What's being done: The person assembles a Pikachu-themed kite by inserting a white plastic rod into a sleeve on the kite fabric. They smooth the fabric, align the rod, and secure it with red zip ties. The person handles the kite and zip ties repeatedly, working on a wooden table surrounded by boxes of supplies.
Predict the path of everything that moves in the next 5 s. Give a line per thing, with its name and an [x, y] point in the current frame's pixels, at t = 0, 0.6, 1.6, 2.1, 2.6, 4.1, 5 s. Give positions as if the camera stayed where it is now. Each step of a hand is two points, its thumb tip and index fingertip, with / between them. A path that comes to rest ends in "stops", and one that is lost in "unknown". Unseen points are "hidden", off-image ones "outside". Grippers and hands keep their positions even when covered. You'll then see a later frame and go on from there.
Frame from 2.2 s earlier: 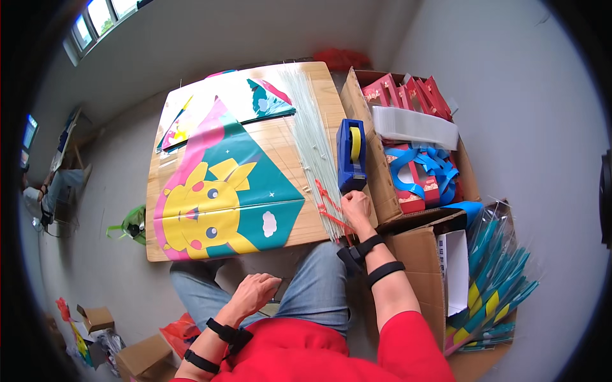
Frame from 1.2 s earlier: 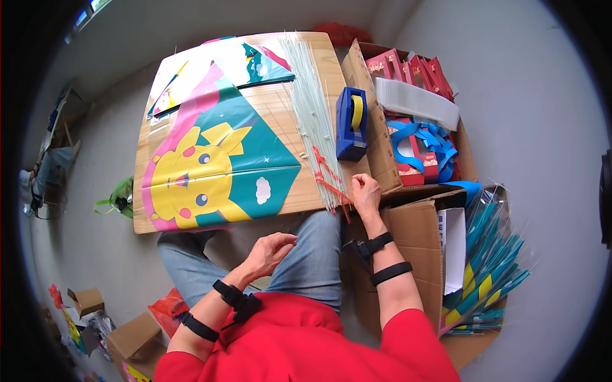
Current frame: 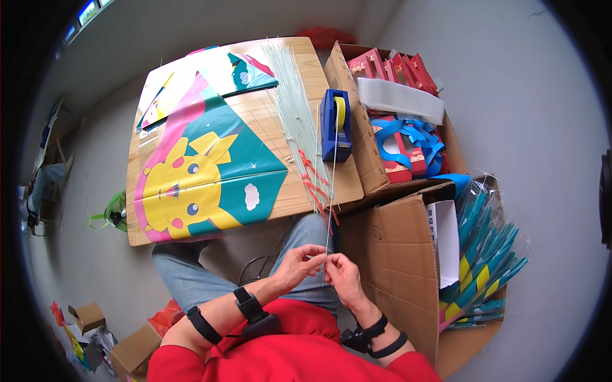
thin white plastic rod: [333, 183] [347, 213] [338, 199] [341, 221] [346, 234] [320, 142] [320, 142]
long strip of clear tape: hidden hidden [345, 132] [359, 202] [353, 271] [347, 237] [339, 249]
left hand: [324, 256]/[325, 253] [338, 289]/[338, 290] [342, 291]/[341, 293] [343, 285]/[342, 287] [350, 283]/[350, 285] [344, 153]/[342, 159] [339, 161]/[335, 167]
right hand: [327, 262]/[325, 263] [334, 300]/[333, 300] [348, 135]/[352, 140] [366, 227]/[365, 225] [358, 330]/[364, 322] [351, 325]/[351, 324] [350, 324]/[351, 323]

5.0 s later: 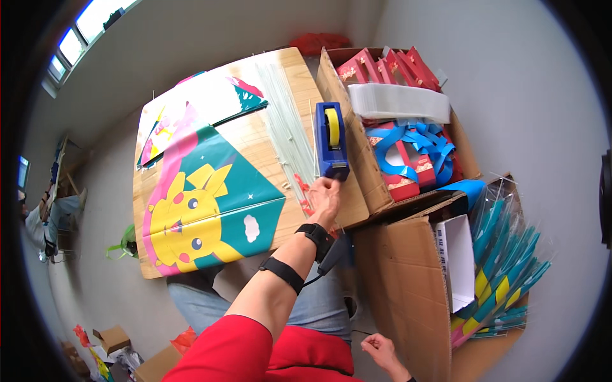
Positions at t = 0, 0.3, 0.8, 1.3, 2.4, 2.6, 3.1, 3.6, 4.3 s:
long strip of clear tape: [346, 272] [332, 252] [168, 293] [179, 281] [195, 262] [207, 257] [205, 251] [193, 248] [205, 242]
left hand: [338, 180]/[334, 186] [258, 145]/[259, 147] [72, 248]/[75, 243] [113, 272]/[115, 269] [126, 261]/[129, 259] [128, 264]/[130, 260] [132, 258]/[134, 255] [134, 250]/[137, 248] [140, 247]/[144, 244]
right hand: [363, 344]/[365, 342] [380, 329]/[383, 321] [292, 306]/[294, 301] [275, 280]/[280, 275] [292, 255]/[293, 253] [294, 244]/[296, 240] [305, 225]/[305, 222] [304, 210]/[307, 208] [307, 215]/[310, 213]

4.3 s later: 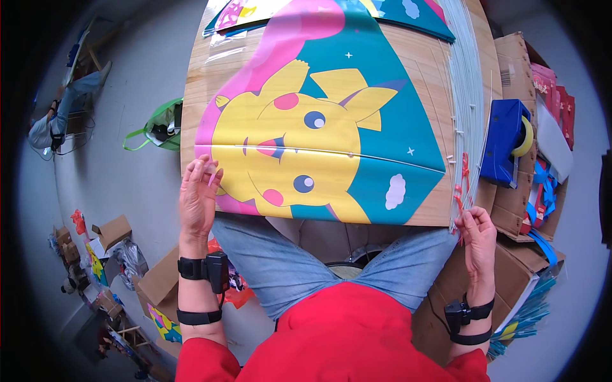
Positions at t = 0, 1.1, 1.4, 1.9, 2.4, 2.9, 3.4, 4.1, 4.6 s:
long strip of clear tape: [339, 199] [342, 200] [338, 191] [327, 181] [334, 173] [341, 158] stops
left hand: [196, 167]/[202, 160] [182, 172]/[189, 159] [184, 173]/[188, 164] [202, 166]/[202, 160] [206, 157]/[208, 148] [193, 157]/[201, 146] [194, 157]/[201, 145] [196, 157]/[202, 146] [201, 157]/[204, 147]
right hand: [467, 214]/[468, 211] [463, 217]/[465, 212] [454, 201]/[456, 198] [459, 196]/[460, 193] [460, 197]/[460, 195] [457, 173]/[457, 172] [455, 168]/[455, 167] [455, 167]/[456, 166] [460, 175]/[460, 172]

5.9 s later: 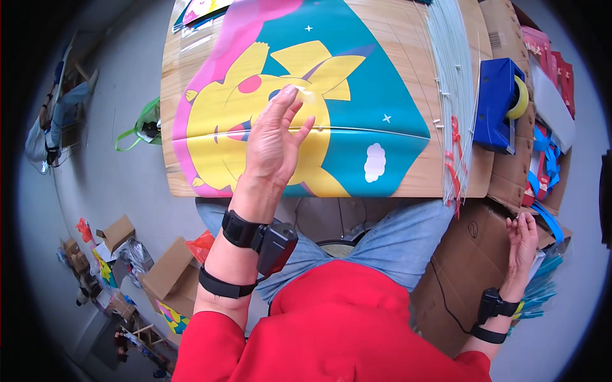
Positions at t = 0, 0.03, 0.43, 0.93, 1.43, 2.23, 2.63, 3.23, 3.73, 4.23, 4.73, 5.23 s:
long strip of clear tape: [421, 153] [421, 154] [423, 155] [420, 155] [420, 154] [429, 161] [451, 166] [496, 202] [505, 207] stops
left hand: [285, 94]/[292, 90] [288, 93]/[295, 89] [296, 93]/[299, 89] [293, 96]/[297, 91] [292, 98]/[297, 93] [306, 112]/[310, 105] [351, 107]/[354, 101] [387, 119]/[387, 112] [426, 114]/[421, 110] stops
right hand: [523, 216]/[523, 213] [522, 217]/[522, 214] [516, 218]/[516, 215] [514, 215]/[514, 213] [512, 213]/[512, 210] [514, 217]/[514, 215] [521, 225]/[521, 223] [556, 274]/[557, 273] [552, 277]/[552, 275] [547, 273]/[548, 272] stops

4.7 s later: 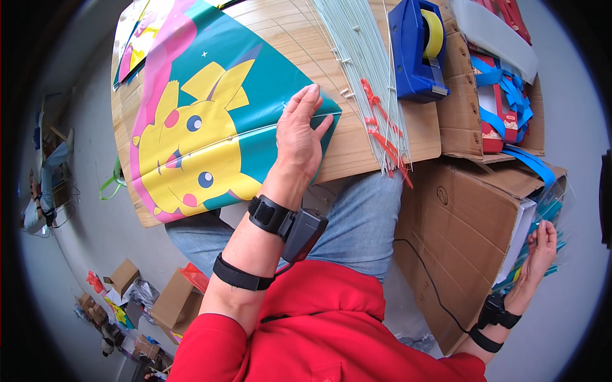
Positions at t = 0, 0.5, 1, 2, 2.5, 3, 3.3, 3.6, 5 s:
long strip of clear tape: [454, 158] [453, 157] [444, 162] [259, 200] [258, 200] [240, 205] [224, 170] [224, 144] [223, 139]
left hand: [312, 90]/[315, 86] [313, 89]/[315, 86] [288, 102]/[292, 96] [162, 188]/[163, 186] [156, 190]/[157, 188] [128, 215]/[130, 202] [125, 211]/[127, 199] [134, 201]/[138, 188] [134, 197]/[137, 185]
right hand: [543, 224]/[544, 222] [542, 222]/[542, 221] [543, 221]/[543, 217] [469, 204]/[472, 201] [445, 210]/[451, 204] [421, 188]/[425, 182] [366, 119]/[367, 116] [355, 101]/[358, 101] [354, 92]/[357, 93]

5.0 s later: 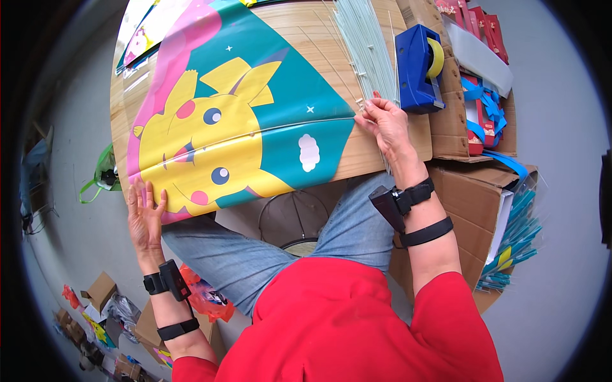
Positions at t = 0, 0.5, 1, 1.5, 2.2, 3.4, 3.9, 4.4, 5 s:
long strip of clear tape: [244, 135] [244, 136] [245, 135] [231, 141] [232, 142] [237, 139] [238, 139] [242, 137] [244, 137]
left hand: [131, 193]/[134, 181] [131, 194]/[133, 182] [134, 194]/[137, 182] [132, 188]/[134, 179] [136, 178]/[137, 175] [145, 169]/[147, 168] [147, 165]/[148, 166] [139, 168]/[140, 165] [140, 167]/[141, 165]
right hand: [366, 101]/[368, 102] [366, 105]/[368, 106] [367, 104]/[368, 105] [372, 106]/[372, 106] [368, 110]/[370, 109] [378, 116]/[380, 115] [374, 116]/[381, 113] [369, 111]/[376, 109] [367, 111]/[375, 109]

